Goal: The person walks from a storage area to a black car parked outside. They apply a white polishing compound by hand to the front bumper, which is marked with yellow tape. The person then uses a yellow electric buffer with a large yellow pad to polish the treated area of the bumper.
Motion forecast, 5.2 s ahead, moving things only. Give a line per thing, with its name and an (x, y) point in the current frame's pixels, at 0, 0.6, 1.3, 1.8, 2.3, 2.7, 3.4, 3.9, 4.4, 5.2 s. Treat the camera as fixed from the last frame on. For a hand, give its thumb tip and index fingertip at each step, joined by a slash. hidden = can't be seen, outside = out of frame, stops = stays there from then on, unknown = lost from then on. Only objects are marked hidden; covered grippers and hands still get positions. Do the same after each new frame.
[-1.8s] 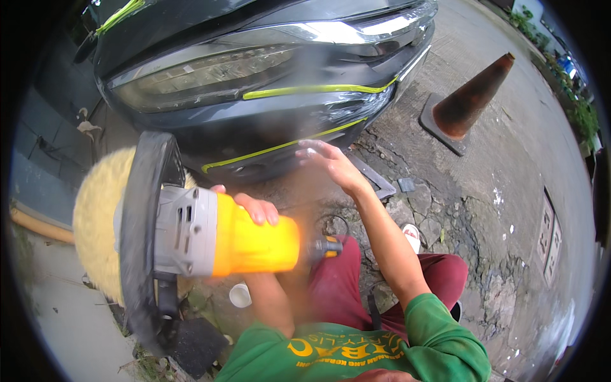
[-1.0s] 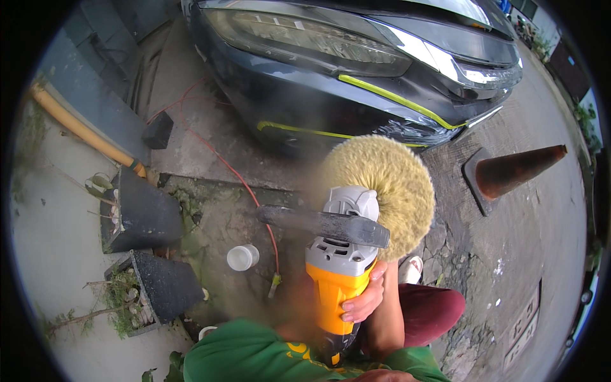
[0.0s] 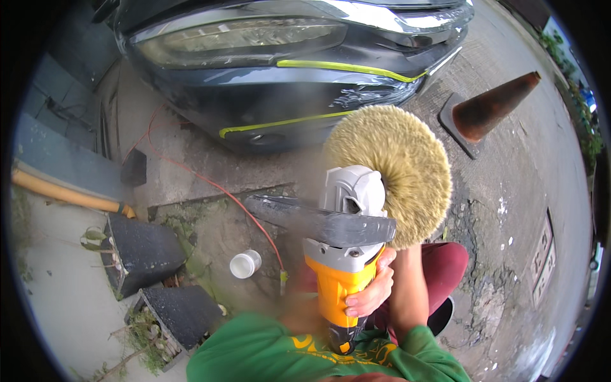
yellow electric buffer with wool pad: (346, 250) (386, 259) (365, 237) (310, 224) (282, 156) (341, 165) (321, 161) (325, 154) (353, 143) (245, 176)
left hand: (324, 249)/(375, 271) (327, 242)/(388, 271) (311, 214)/(381, 221) (252, 202)/(311, 189) (236, 165)/(242, 130) (326, 148)/(333, 143) (321, 140)/(328, 145) (341, 136)/(335, 142) (380, 131)/(367, 135) (212, 175)/(211, 142)

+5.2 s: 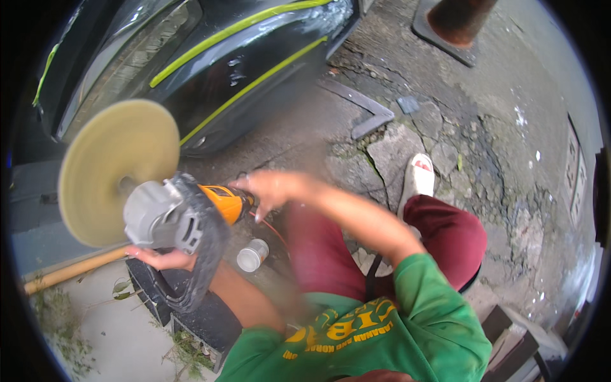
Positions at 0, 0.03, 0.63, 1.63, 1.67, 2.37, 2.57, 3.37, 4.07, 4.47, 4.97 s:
yellow electric buffer with wool pad: (177, 210) (178, 211) (196, 212) (245, 208) (243, 210) (266, 225) (295, 188) (376, 84) (407, 146) (416, 167) (355, 64)
black plastic bucket: (471, 279) (471, 279) (458, 279) (425, 331) (425, 331) (418, 324) stops
left hand: (128, 248)/(128, 207) (126, 253)/(123, 212) (190, 182)/(183, 181) (247, 189)/(235, 176) (248, 189)/(235, 179) (233, 215)/(239, 194) (245, 181)/(254, 151) (368, 119)/(322, 108) (422, 232)/(423, 248) (471, 216)/(470, 220) (358, 119)/(312, 75)
right hand: (259, 216)/(237, 183) (271, 202)/(247, 172) (445, 252)/(445, 247) (396, 341)/(397, 328) (394, 343)/(393, 329) (469, 289)/(471, 278) (444, 144)/(444, 97) (420, 93)/(390, 53) (432, 114)/(394, 74) (438, 120)/(402, 94) (411, 59)/(368, 22)

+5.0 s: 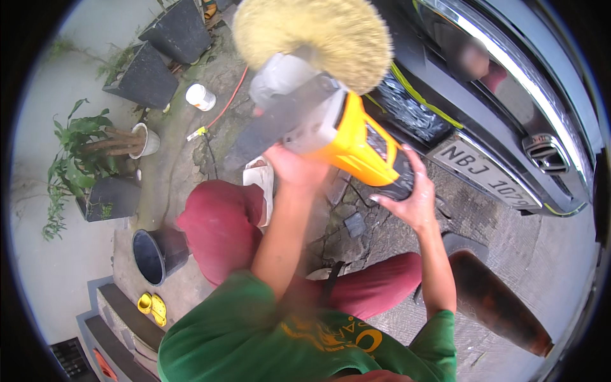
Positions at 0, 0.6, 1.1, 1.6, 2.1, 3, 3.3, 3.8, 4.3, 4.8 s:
yellow electric buffer with wool pad: (329, 119) (332, 155) (332, 129) (311, 127) (305, 113) (293, 107) (283, 85) (355, 157) (355, 156) (354, 161)
left hand: (248, 112)/(295, 75) (295, 135)/(320, 126) (285, 105)/(309, 91) (278, 112)/(300, 103) (267, 99)/(291, 91) (261, 93)/(282, 84) (245, 68)/(270, 61) (313, 136)/(342, 127) (329, 136)/(341, 130) (353, 146)/(336, 124)
right hand: (376, 198)/(406, 145) (369, 216)/(385, 181) (363, 192)/(385, 156) (343, 191)/(364, 155) (334, 187)/(359, 147) (317, 180)/(345, 144) (306, 162)/(338, 125) (382, 212)/(403, 181) (387, 213)/(407, 181) (379, 206)/(398, 177)

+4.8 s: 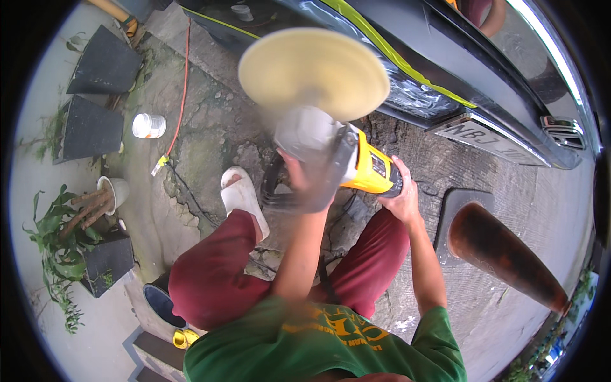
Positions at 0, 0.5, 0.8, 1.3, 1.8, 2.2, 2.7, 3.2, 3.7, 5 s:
yellow electric buffer with wool pad: (342, 156) (371, 165) (320, 145) (367, 162) (321, 148) (344, 154) (330, 151) (364, 161) (371, 161) (339, 160)
left hand: (339, 147)/(308, 119) (342, 169)/(339, 146) (272, 162)/(280, 125) (348, 165)/(333, 150) (304, 157)/(280, 132) (341, 157)/(318, 132) (337, 157)/(299, 131) (353, 163)/(338, 145) (367, 171)/(348, 147) (345, 156)/(329, 133)
right hand: (379, 193)/(394, 158) (398, 195)/(411, 165) (365, 168)/(372, 135) (380, 181)/(395, 157) (356, 164)/(365, 138) (363, 166)/(377, 141) (364, 168)/(376, 144) (380, 174)/(394, 152) (377, 169)/(388, 149) (374, 179)/(384, 154)

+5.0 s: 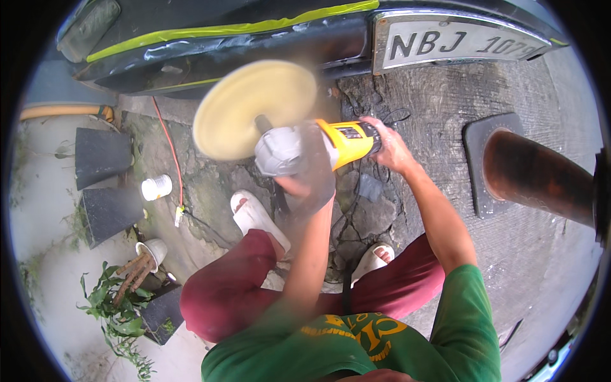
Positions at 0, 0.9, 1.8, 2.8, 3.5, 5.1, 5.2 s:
yellow electric buffer with wool pad: (310, 148) (324, 137) (325, 140) (311, 148) (281, 156) (272, 153) (274, 152)
left hand: (299, 143)/(280, 129) (321, 146)/(301, 132) (332, 151)/(304, 138) (299, 135)/(268, 124) (233, 159)/(246, 134) (219, 163)/(235, 135) (222, 160)/(234, 134)
right hand: (367, 150)/(364, 119) (372, 124)/(366, 101) (368, 131)/(368, 108) (382, 163)/(384, 128) (362, 171)/(363, 135) (347, 169)/(347, 133) (349, 169)/(350, 133)

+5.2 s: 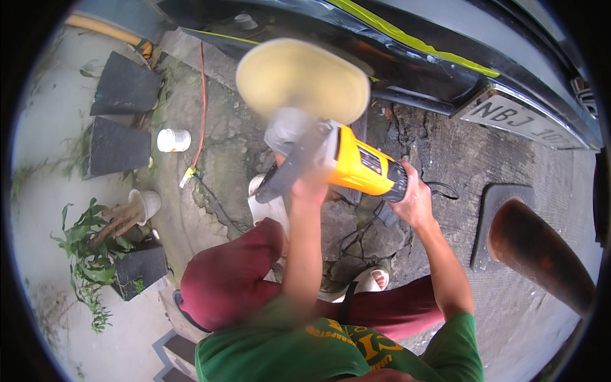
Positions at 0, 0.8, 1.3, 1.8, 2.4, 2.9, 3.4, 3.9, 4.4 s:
yellow electric buffer with wool pad: (329, 151) (305, 139) (373, 183) (336, 163) (406, 188) (361, 175) (389, 184) (196, 100) (260, 114)
left hand: (278, 138)/(298, 118) (223, 147)/(266, 98) (303, 185)/(331, 149) (272, 171)/(305, 126) (364, 190)/(392, 160) (309, 183)/(337, 148) (337, 205)/(369, 166) (96, 146)/(182, 62) (147, 168)/(226, 83)
right hand: (387, 192)/(402, 160) (373, 193)/(395, 150) (416, 246)/(433, 199) (398, 231)/(411, 180) (423, 245)/(443, 207) (409, 230)/(422, 186) (411, 248)/(432, 206) (312, 286)/(353, 199) (338, 317)/(393, 237)

